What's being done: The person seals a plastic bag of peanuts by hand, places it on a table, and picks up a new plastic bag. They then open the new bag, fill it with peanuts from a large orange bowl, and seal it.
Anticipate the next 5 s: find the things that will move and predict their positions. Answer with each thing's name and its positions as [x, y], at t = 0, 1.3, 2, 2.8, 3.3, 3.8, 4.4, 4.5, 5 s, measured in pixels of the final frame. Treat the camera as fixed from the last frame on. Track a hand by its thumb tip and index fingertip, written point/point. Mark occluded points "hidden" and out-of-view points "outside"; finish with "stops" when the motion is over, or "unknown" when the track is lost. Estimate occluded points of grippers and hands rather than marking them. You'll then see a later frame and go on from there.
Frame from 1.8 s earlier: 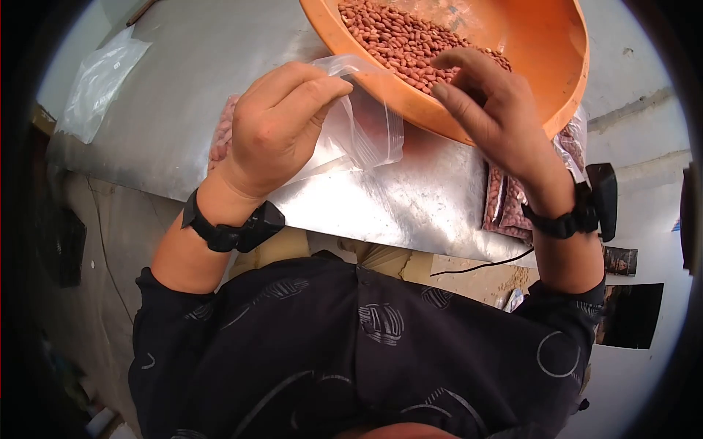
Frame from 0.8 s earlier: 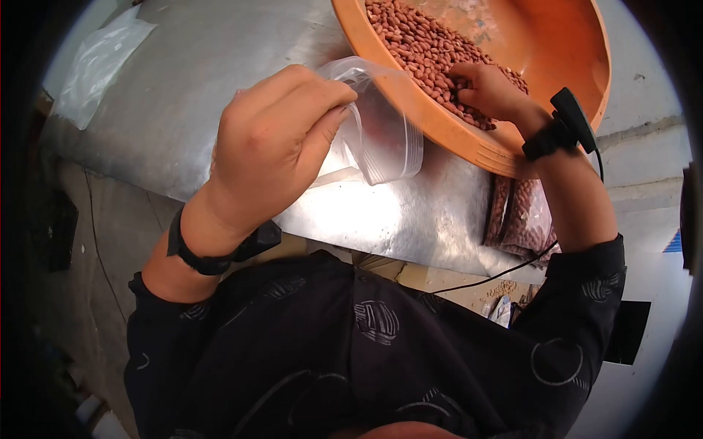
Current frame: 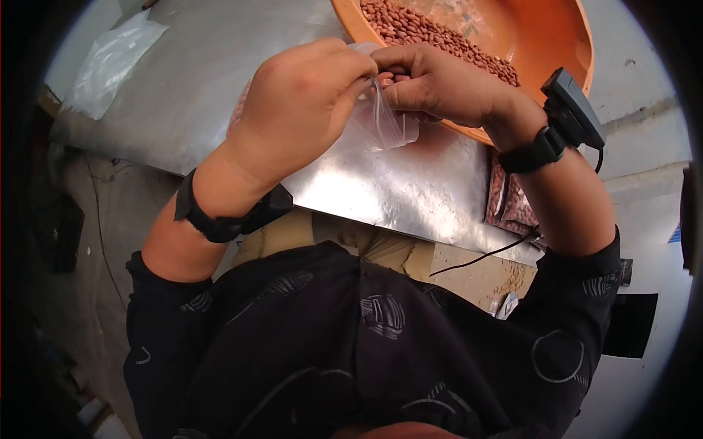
clear zip bag of peanuts: [357, 115] [323, 98] [324, 109] [264, 107] [306, 100] [301, 96] [300, 104] [300, 106] [293, 114]
left hand: [359, 80]/[368, 70] [345, 99]/[354, 90] [346, 102]/[349, 91] [356, 106]/[363, 95] [337, 117]/[342, 105] [336, 121]/[339, 109] [333, 122]/[336, 110] [333, 122]/[336, 110] [341, 118]/[344, 108]
right hand: [373, 101]/[364, 93] [423, 75]/[420, 48] [453, 55]/[452, 54] [343, 95]/[342, 91] [435, 31]/[432, 32] [422, 50]/[423, 27] [445, 69]/[440, 59] [450, 65]/[447, 57] [442, 43]/[442, 39]

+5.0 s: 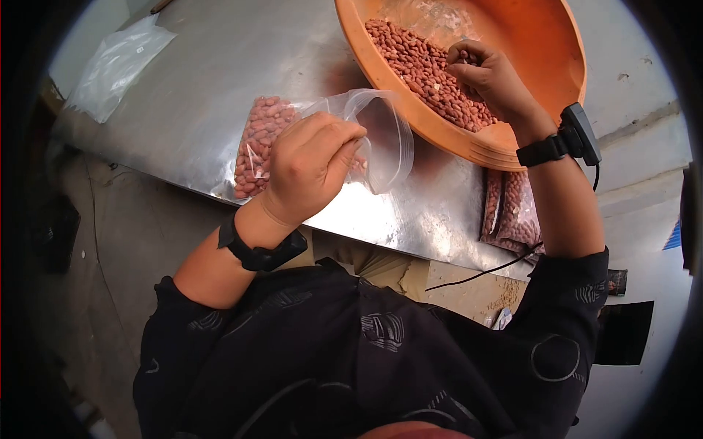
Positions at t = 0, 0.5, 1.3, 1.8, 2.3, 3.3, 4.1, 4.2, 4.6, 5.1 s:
clear zip bag of peanuts: [308, 137] [279, 138] [319, 128] [328, 129] [324, 128] [292, 142] [305, 133] [313, 129] [319, 123] [317, 122]
left hand: [353, 143]/[357, 134] [360, 138]/[364, 129] [356, 152]/[361, 143] [353, 159]/[360, 150] [353, 160]/[358, 147] [369, 164]/[379, 154] [367, 157]/[372, 149] [367, 158]/[372, 150] [366, 159]/[371, 148] [361, 158]/[368, 145]
right hand: [447, 71]/[447, 67] [361, 125]/[363, 119] [462, 88]/[466, 77] [429, 95]/[430, 75] [442, 95]/[437, 81] [374, 150]/[370, 152] [445, 75]/[442, 78] [461, 80]/[462, 78] [420, 82]/[426, 59] [431, 88]/[424, 74]

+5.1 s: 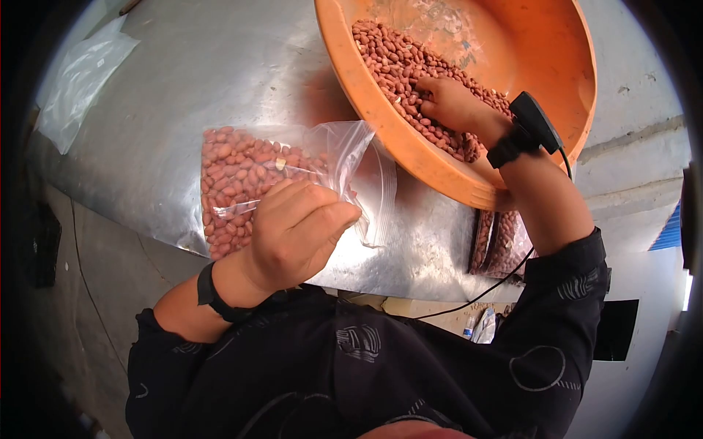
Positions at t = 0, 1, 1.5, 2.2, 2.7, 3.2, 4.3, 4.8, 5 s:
clear zip bag of peanuts: [288, 176] [242, 224] [246, 219] [292, 186] [296, 182] [296, 187] [239, 216] [291, 195] [300, 192]
left hand: [343, 219]/[351, 210] [341, 243]/[351, 245] [340, 239]/[349, 238] [338, 229]/[343, 224] [335, 227]/[340, 219] [333, 224]/[340, 217] [339, 229]/[346, 228] [334, 225]/[346, 220] [336, 223]/[341, 217]
right hand: [427, 106]/[419, 88] [340, 200]/[345, 201] [357, 181]/[341, 170] [426, 130]/[411, 108] [451, 129]/[445, 115] [475, 101]/[472, 101] [348, 180]/[336, 175] [494, 168]/[482, 161] [477, 155]/[450, 145]

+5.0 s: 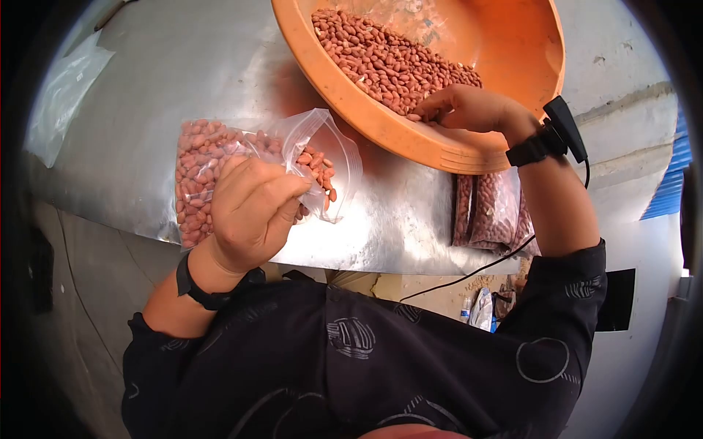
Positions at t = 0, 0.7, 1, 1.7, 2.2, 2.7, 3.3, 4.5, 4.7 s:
clear zip bag of peanuts: [261, 162] [269, 151] [274, 151] [269, 152] [268, 155] [270, 157] [270, 166] [219, 184] [244, 166]
right hand: [445, 123]/[416, 116] [385, 56]/[371, 44] [328, 41]/[321, 30] [408, 81]/[405, 55] [402, 91]/[401, 58] [411, 93]/[405, 74] [439, 74]/[441, 76] [316, 155]/[299, 147] [387, 92]/[373, 93]

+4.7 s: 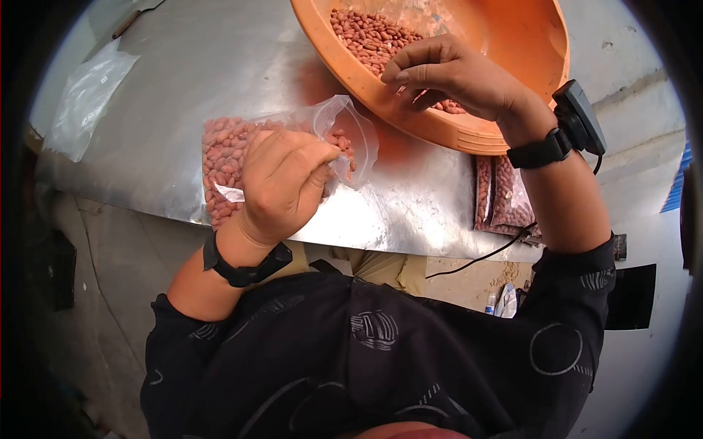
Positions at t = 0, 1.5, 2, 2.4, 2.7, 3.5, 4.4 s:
clear zip bag of peanuts: [275, 143] [265, 153] [246, 162] [235, 169] [233, 162] [257, 143] [245, 155]
left hand: [327, 159]/[332, 150] [322, 160]/[327, 150] [321, 164]/[323, 156] [321, 166]/[322, 160] [314, 164]/[314, 156] [317, 163]/[316, 151] [313, 159]/[311, 147]
right hand: [399, 78]/[388, 80] [409, 64]/[410, 65] [353, 135]/[353, 138] [301, 128]/[297, 130] [317, 118]/[307, 123] [389, 74]/[395, 50] [407, 52]/[409, 58]

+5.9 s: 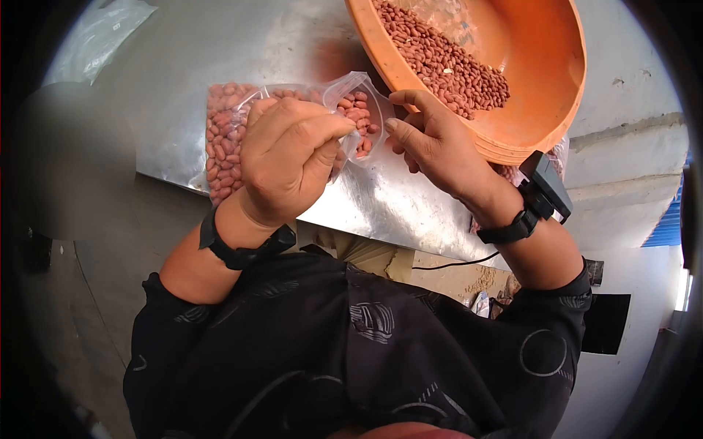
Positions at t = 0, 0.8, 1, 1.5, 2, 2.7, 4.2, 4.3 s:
clear zip bag of peanuts: [275, 123] [376, 149] [380, 150] [399, 156] [406, 123] [417, 127] [434, 83] [437, 78]
left hand: [335, 135]/[346, 125] [322, 17]/[353, 8] [306, 66]/[382, 48] [326, 60]/[340, 39] [362, 29]/[359, 19] [345, 25]/[361, 18] [378, 37]/[423, 23] [380, 35]/[428, 3]
right hand: [388, 123]/[390, 106] [475, 63]/[466, 66] [462, 51]/[453, 53] [504, 79]/[501, 90] [510, 119]/[486, 84] [497, 121]/[501, 107] [458, 80]/[449, 54] [447, 70]/[434, 43]

